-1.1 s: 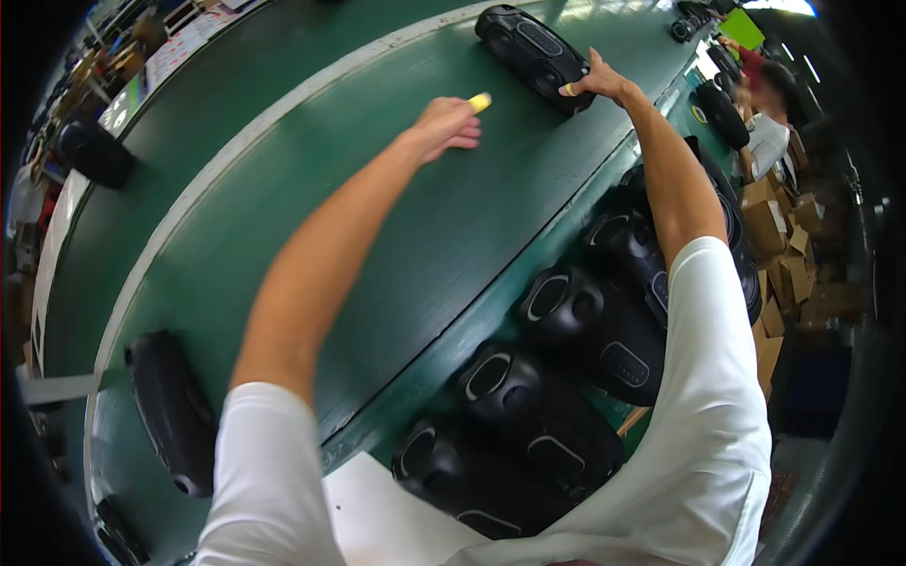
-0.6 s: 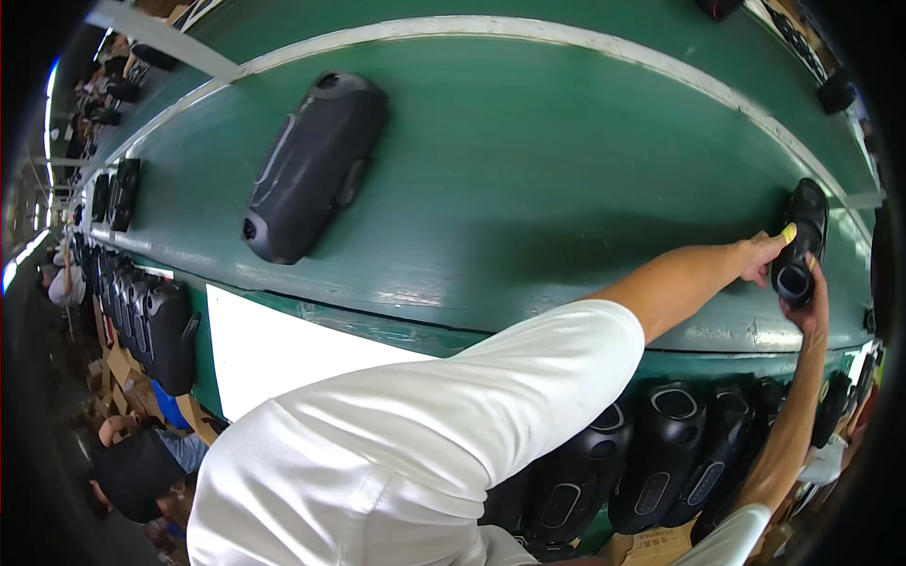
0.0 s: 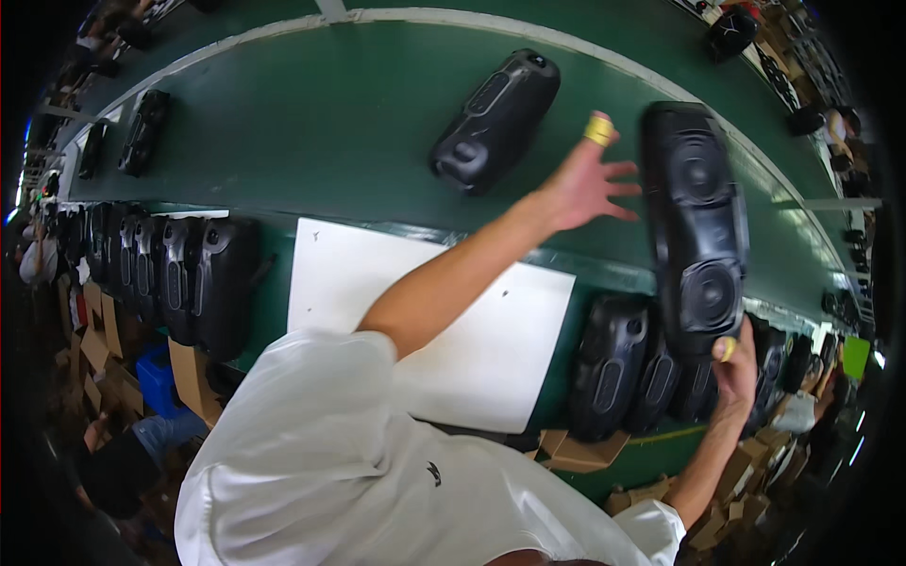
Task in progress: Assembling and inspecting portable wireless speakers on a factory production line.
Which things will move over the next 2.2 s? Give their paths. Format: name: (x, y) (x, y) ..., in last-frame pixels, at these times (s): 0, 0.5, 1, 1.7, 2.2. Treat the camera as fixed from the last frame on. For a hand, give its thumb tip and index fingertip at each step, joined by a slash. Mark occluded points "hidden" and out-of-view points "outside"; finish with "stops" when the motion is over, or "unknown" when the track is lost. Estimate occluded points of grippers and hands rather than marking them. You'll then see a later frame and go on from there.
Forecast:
black portable speaker: (694, 226) (329, 366) (279, 376) (298, 362) (298, 362)
black portable speaker: (495, 120) (495, 120) (495, 120) (495, 120) (536, 95)
left hand: (599, 121)/(616, 144) (289, 327)/(304, 270) (288, 388)/(249, 353) (215, 317)/(195, 285) (582, 11)/(571, 32)
right hand: (714, 347)/(721, 297) (494, 373)/(472, 256) (355, 291)/(275, 263) (552, 189)/(589, 172) (514, 147)/(560, 139)

